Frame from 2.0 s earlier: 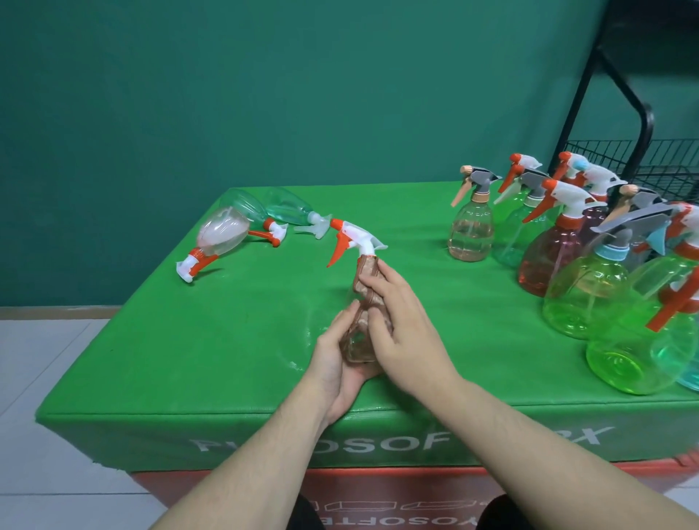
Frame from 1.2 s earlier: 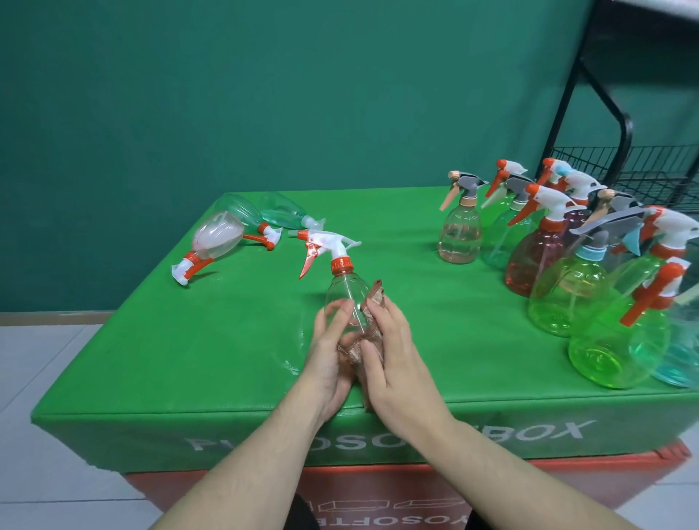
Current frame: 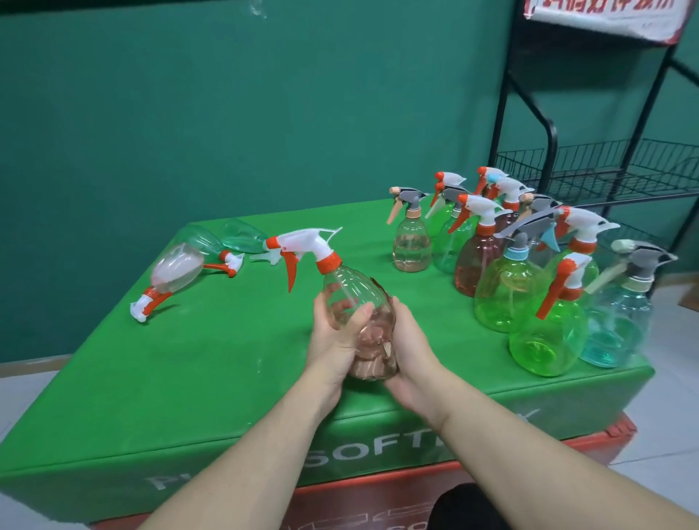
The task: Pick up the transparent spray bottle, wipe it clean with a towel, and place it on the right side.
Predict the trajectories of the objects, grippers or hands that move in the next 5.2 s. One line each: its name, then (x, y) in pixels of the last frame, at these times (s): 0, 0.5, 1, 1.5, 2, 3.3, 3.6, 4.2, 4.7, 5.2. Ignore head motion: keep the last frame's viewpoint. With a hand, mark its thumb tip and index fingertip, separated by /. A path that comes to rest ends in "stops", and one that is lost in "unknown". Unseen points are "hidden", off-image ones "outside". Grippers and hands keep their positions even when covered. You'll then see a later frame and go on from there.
clear spray bottle with white and orange trigger: (352, 304) (372, 289) (414, 255) (420, 259) stops
cloudy transparent spray bottle with white and orange trigger: (173, 273) (173, 273) (173, 273) (173, 273) (173, 273) (173, 273) (174, 268) (187, 299) (204, 315) (260, 333)
brown striped towel: (377, 344) (420, 341) (447, 323) (426, 330) (339, 338) (273, 311) (266, 313) (270, 325) (287, 325) (330, 325)
left hand: (378, 308)/(351, 287) (400, 301)/(361, 271) (441, 270)/(403, 247) (404, 264)/(385, 261) (326, 304)/(330, 306) (190, 287)/(185, 253) (182, 297)/(183, 253) (215, 308)/(211, 295) (207, 326)/(220, 320) (273, 339)/(282, 316)
right hand: (391, 301)/(352, 308) (429, 308)/(421, 307) (449, 292)/(446, 281) (435, 297)/(431, 288) (341, 300)/(330, 317) (276, 288)/(282, 288) (262, 303)/(273, 292) (278, 294)/(280, 302) (284, 311)/(294, 312) (331, 305)/(327, 311)

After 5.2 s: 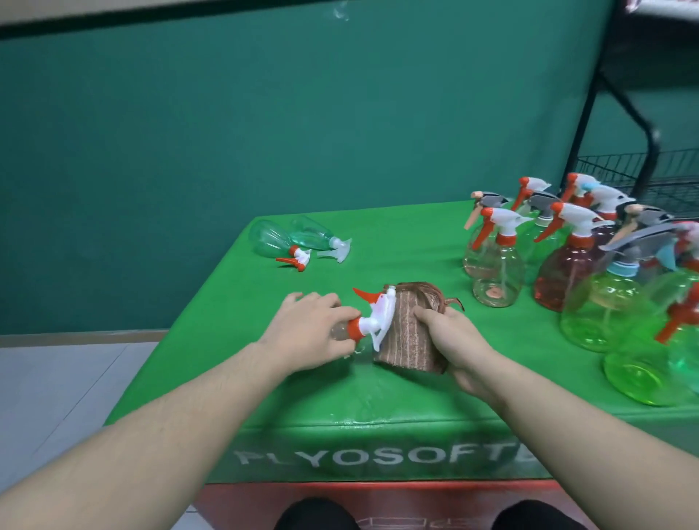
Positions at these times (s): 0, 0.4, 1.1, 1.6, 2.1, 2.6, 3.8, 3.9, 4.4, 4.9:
cloudy transparent spray bottle with white and orange trigger: (342, 329) (391, 349) (388, 350) (386, 347) (391, 342) (397, 351) (388, 349) (388, 350) (391, 353) (394, 355)
brown striped towel: (412, 328) (461, 332) (422, 314) (411, 309) (442, 331) (454, 312) (458, 316) (452, 315) (433, 310) (429, 334)
left hand: (356, 336)/(362, 314) (418, 356)/(405, 330) (394, 379)/(392, 326) (395, 375)/(392, 322) (394, 370)/(385, 326) (403, 379)/(393, 330) (401, 367)/(389, 320) (401, 368)/(388, 321) (404, 368)/(394, 323) (408, 372)/(395, 320)
right hand: (414, 307)/(409, 313) (452, 309)/(438, 314) (472, 286)/(433, 294) (448, 293)/(408, 307) (447, 298)/(425, 307) (454, 294)/(433, 309) (469, 286)/(446, 301) (456, 288)/(439, 304) (435, 322)/(418, 302) (438, 372)/(414, 342)

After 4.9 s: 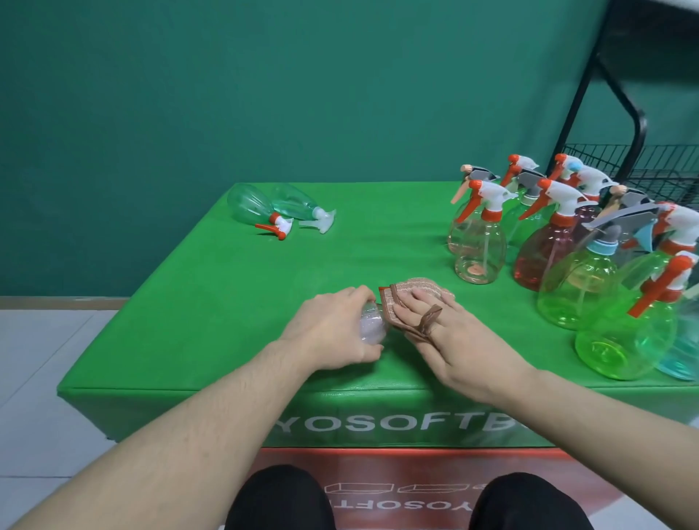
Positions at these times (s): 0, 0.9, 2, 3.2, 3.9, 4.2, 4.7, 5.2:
cloudy transparent spray bottle with white and orange trigger: (372, 322) (375, 325) (372, 325) (378, 296) (377, 292) (361, 295) (345, 281) (341, 300)
brown striped towel: (410, 303) (393, 290) (393, 277) (414, 283) (412, 264) (383, 264) (351, 317) (345, 255)
left hand: (386, 340)/(375, 288) (387, 340)/(375, 295) (383, 343)/(369, 300) (392, 318)/(372, 270) (389, 307)/(379, 265) (370, 298)/(364, 271) (330, 279)/(341, 286) (328, 286)/(359, 284)
right hand: (416, 339)/(393, 310) (391, 294)/(390, 290) (397, 258)/(408, 287) (420, 256)/(394, 266) (397, 269)/(385, 271) (378, 279)/(375, 247) (353, 358)/(334, 326) (345, 266)/(341, 245)

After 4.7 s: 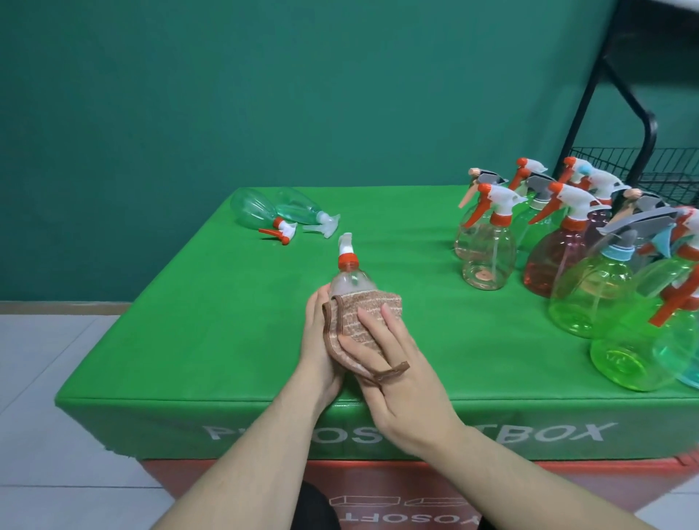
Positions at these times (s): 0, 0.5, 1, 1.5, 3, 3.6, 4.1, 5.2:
cloudy transparent spray bottle with white and orange trigger: (352, 287) (347, 307) (337, 301) (355, 281) (359, 283) (338, 301) (351, 291) (338, 303)
brown striped towel: (358, 325) (352, 261) (352, 307) (354, 311) (354, 295) (349, 280) (358, 334) (355, 282)
left hand: (336, 286)/(347, 292) (334, 292)/(366, 290) (316, 286)/(363, 295) (343, 283)/(353, 294) (341, 297)/(366, 297) (331, 299)/(359, 291) (344, 285)/(351, 301) (330, 289)/(357, 291)
right hand: (360, 368)/(341, 334) (352, 272)/(347, 251) (360, 346)/(344, 305) (347, 347)/(348, 309) (351, 330)/(341, 291) (340, 293)/(334, 264) (352, 377)/(345, 325) (347, 302)/(340, 270)

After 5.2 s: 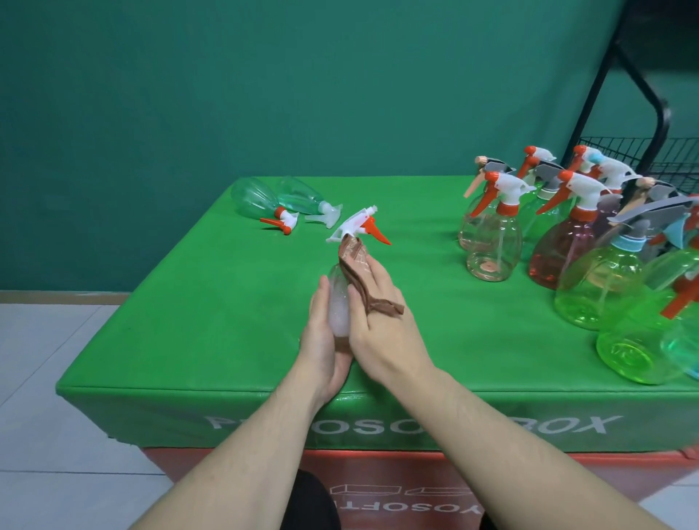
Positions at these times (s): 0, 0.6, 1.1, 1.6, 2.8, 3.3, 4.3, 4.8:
cloudy transparent spray bottle with white and orange trigger: (341, 293) (349, 274) (349, 299) (343, 295) (342, 301) (349, 276) (348, 298) (348, 277)
brown striped towel: (358, 271) (359, 311) (363, 264) (360, 288) (352, 260) (354, 299) (366, 265) (358, 311)
left hand: (333, 279)/(360, 281) (336, 273)/(347, 288) (347, 290)/(375, 288) (344, 273)/(351, 284) (332, 290)/(364, 285) (339, 274)/(348, 290) (340, 290)/(361, 281) (346, 276)/(346, 287)
right hand: (350, 292)/(343, 259) (353, 355)/(348, 303) (356, 278)/(355, 247) (355, 317)/(346, 273) (347, 275)/(352, 242) (353, 343)/(345, 292) (361, 277)/(357, 249) (360, 357)/(350, 305)

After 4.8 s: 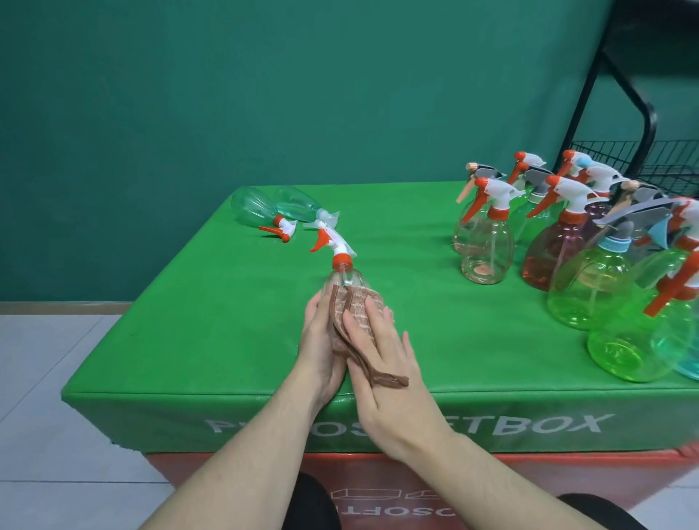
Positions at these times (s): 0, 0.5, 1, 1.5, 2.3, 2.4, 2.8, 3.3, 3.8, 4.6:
cloudy transparent spray bottle with white and orange trigger: (344, 282) (355, 311) (353, 310) (349, 295) (390, 292) (398, 288) (411, 277) (438, 274) (437, 269) (468, 264)
brown striped towel: (352, 315) (366, 280) (369, 278) (363, 308) (422, 260) (430, 263) (443, 323) (454, 342) (501, 269) (542, 305)
left hand: (341, 281)/(342, 292) (360, 298)/(362, 285) (353, 299)/(355, 291) (346, 288)/(350, 295) (415, 306)/(393, 277) (420, 307)/(396, 274) (443, 286)/(385, 258) (473, 309)/(421, 252) (459, 299)/(417, 246) (488, 279)/(445, 244)
right hand: (355, 359)/(344, 309) (368, 302)/(362, 266) (368, 294)/(356, 268) (361, 347)/(355, 301) (420, 263)/(390, 290) (427, 268)/(396, 289) (444, 289)/(413, 277) (465, 309)/(432, 305) (519, 245)/(485, 254) (572, 288)/(546, 285)

